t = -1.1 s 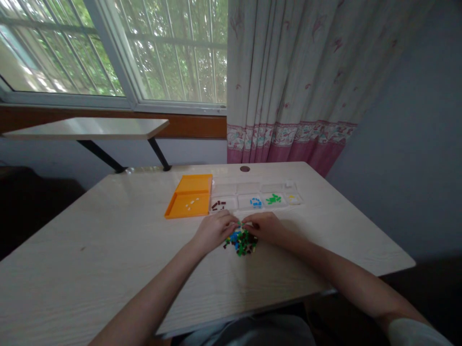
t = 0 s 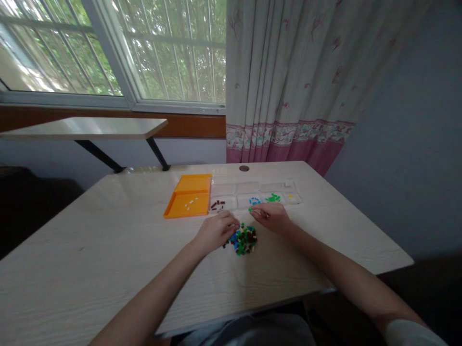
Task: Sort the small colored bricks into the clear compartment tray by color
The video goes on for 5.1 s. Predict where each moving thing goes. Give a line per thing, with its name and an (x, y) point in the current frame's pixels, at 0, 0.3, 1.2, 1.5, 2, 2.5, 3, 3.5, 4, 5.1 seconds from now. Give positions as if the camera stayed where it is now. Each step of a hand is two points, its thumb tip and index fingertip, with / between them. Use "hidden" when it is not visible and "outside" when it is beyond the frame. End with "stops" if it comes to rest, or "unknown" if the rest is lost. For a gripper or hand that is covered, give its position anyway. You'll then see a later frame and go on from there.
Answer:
small green brick: (250, 210) (250, 210) (267, 198) hidden hidden hidden hidden hidden hidden hidden
small blue brick: hidden hidden (232, 225) (232, 225) (232, 225) (235, 222) (240, 222) (248, 210) (249, 210) hidden
left hand: (236, 227)/(239, 227) (233, 225)/(237, 226) (228, 225)/(230, 225) (229, 224)/(230, 225) (229, 224)/(230, 225) (233, 223)/(235, 221) (237, 223)/(238, 223) (231, 225)/(242, 221) (233, 227)/(237, 227) (230, 228)/(230, 227)
right hand: (252, 213)/(251, 211) (253, 212)/(252, 209) (270, 200)/(267, 197) (283, 193)/(281, 192) (281, 193)/(279, 192) (249, 220)/(245, 219) (242, 225)/(239, 220) (250, 214)/(248, 211) (251, 212)/(250, 210) (258, 198)/(256, 193)

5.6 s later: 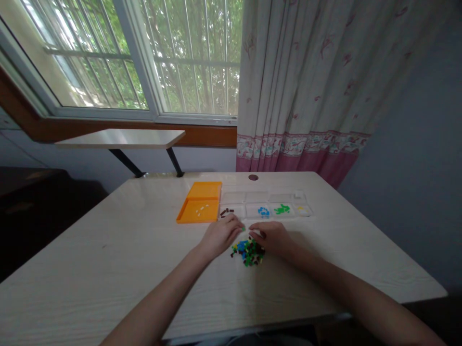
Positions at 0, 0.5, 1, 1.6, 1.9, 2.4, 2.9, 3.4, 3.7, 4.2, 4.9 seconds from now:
small green brick: (244, 228) (248, 230) (255, 221) (270, 210) (283, 204) hidden hidden hidden hidden hidden hidden
small white brick: hidden hidden hidden hidden hidden hidden (248, 232) (249, 233) (249, 233) (249, 233) (233, 218)
left hand: (240, 229)/(243, 228) (245, 230)/(248, 228) (244, 234)/(250, 233) (240, 232)/(240, 234) (238, 233)/(239, 235) (236, 234)/(237, 234) (243, 230)/(245, 231) (247, 233)/(248, 233) (247, 234)/(248, 234) (246, 234)/(248, 234) (231, 220)/(233, 219)
right hand: (252, 233)/(250, 230) (250, 233)/(248, 228) (257, 222)/(256, 220) (273, 210)/(270, 208) (288, 204)/(287, 203) (279, 209)/(276, 208) (254, 233)/(251, 232) (252, 235)/(250, 233) (252, 236)/(250, 235) (252, 234)/(250, 235) (263, 234)/(259, 235)

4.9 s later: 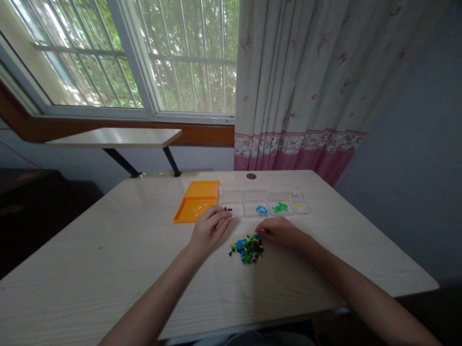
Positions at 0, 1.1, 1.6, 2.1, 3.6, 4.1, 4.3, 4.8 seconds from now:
small white brick: (232, 217) (201, 209) hidden hidden hidden hidden hidden hidden
small green brick: hidden hidden hidden hidden (258, 218) (264, 213) (279, 206) hidden
left hand: (229, 219)/(232, 218) (201, 209)/(198, 211) (211, 209)/(212, 209) (244, 234)/(246, 232) (232, 239)/(243, 240) (232, 236)/(241, 235) (231, 233)/(237, 233) (232, 233)/(233, 233)
right hand: (261, 233)/(258, 234) (263, 234)/(259, 233) (262, 230)/(258, 232) (253, 232)/(249, 233) (261, 221)/(258, 221) (266, 215)/(263, 214) (282, 206)/(279, 206) (276, 210)/(272, 209)

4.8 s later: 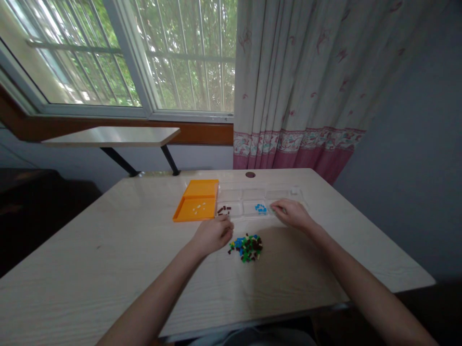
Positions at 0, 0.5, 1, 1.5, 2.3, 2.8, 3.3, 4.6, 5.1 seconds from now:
small white brick: hidden (246, 230) (246, 230) (246, 230) (231, 213) (228, 211) (201, 206) hidden hidden
left hand: (230, 231)/(232, 231) (242, 231)/(242, 231) (243, 232)/(244, 232) (243, 231)/(244, 231) (228, 216)/(230, 214) (224, 212)/(226, 210) (198, 207)/(197, 209) (244, 230)/(247, 229) (244, 230)/(247, 229)
right hand: (274, 208)/(271, 208) (250, 233)/(248, 230) (249, 234)/(247, 231) (250, 232)/(248, 230) (256, 230)/(249, 231) (257, 232)/(249, 233) (253, 233)/(250, 233) (251, 230)/(249, 229) (252, 229)/(250, 229)

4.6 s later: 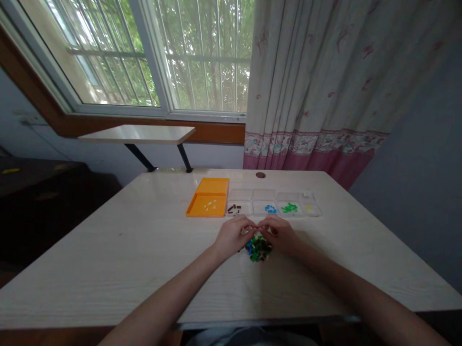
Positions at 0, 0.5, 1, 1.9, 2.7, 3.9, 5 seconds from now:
small brown brick: (258, 228) (257, 227) (250, 221) (233, 206) hidden hidden hidden
small brown brick: hidden hidden hidden hidden (259, 228) (234, 207) hidden
left hand: (254, 230)/(256, 229) (254, 229)/(257, 228) (248, 222)/(251, 222) (233, 208)/(233, 208) (256, 230)/(258, 230) (233, 208)/(233, 207) (239, 214)/(240, 213)
right hand: (261, 230)/(258, 229) (261, 229)/(259, 229) (266, 225)/(263, 225) (279, 241)/(276, 241) (260, 226)/(260, 229) (269, 233)/(268, 234) (265, 230)/(264, 230)

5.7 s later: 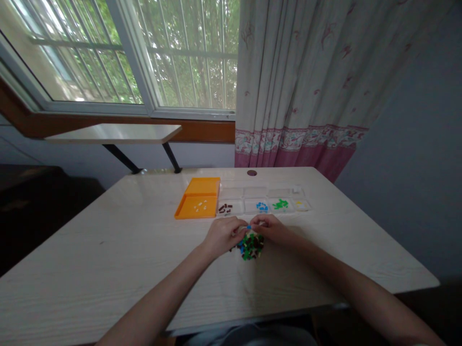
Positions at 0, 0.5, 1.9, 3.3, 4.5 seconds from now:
small blue brick: (249, 228) (248, 226) (264, 208) hidden hidden
small blue brick: hidden hidden hidden (240, 223) (261, 209)
left hand: (245, 229)/(247, 227) (243, 229)/(245, 226) (238, 237)/(240, 240) (241, 226)/(241, 222) (235, 236)/(237, 240)
right hand: (251, 226)/(251, 229) (250, 229)/(248, 225) (266, 210)/(264, 207) (268, 205)/(264, 202) (265, 212)/(260, 211)

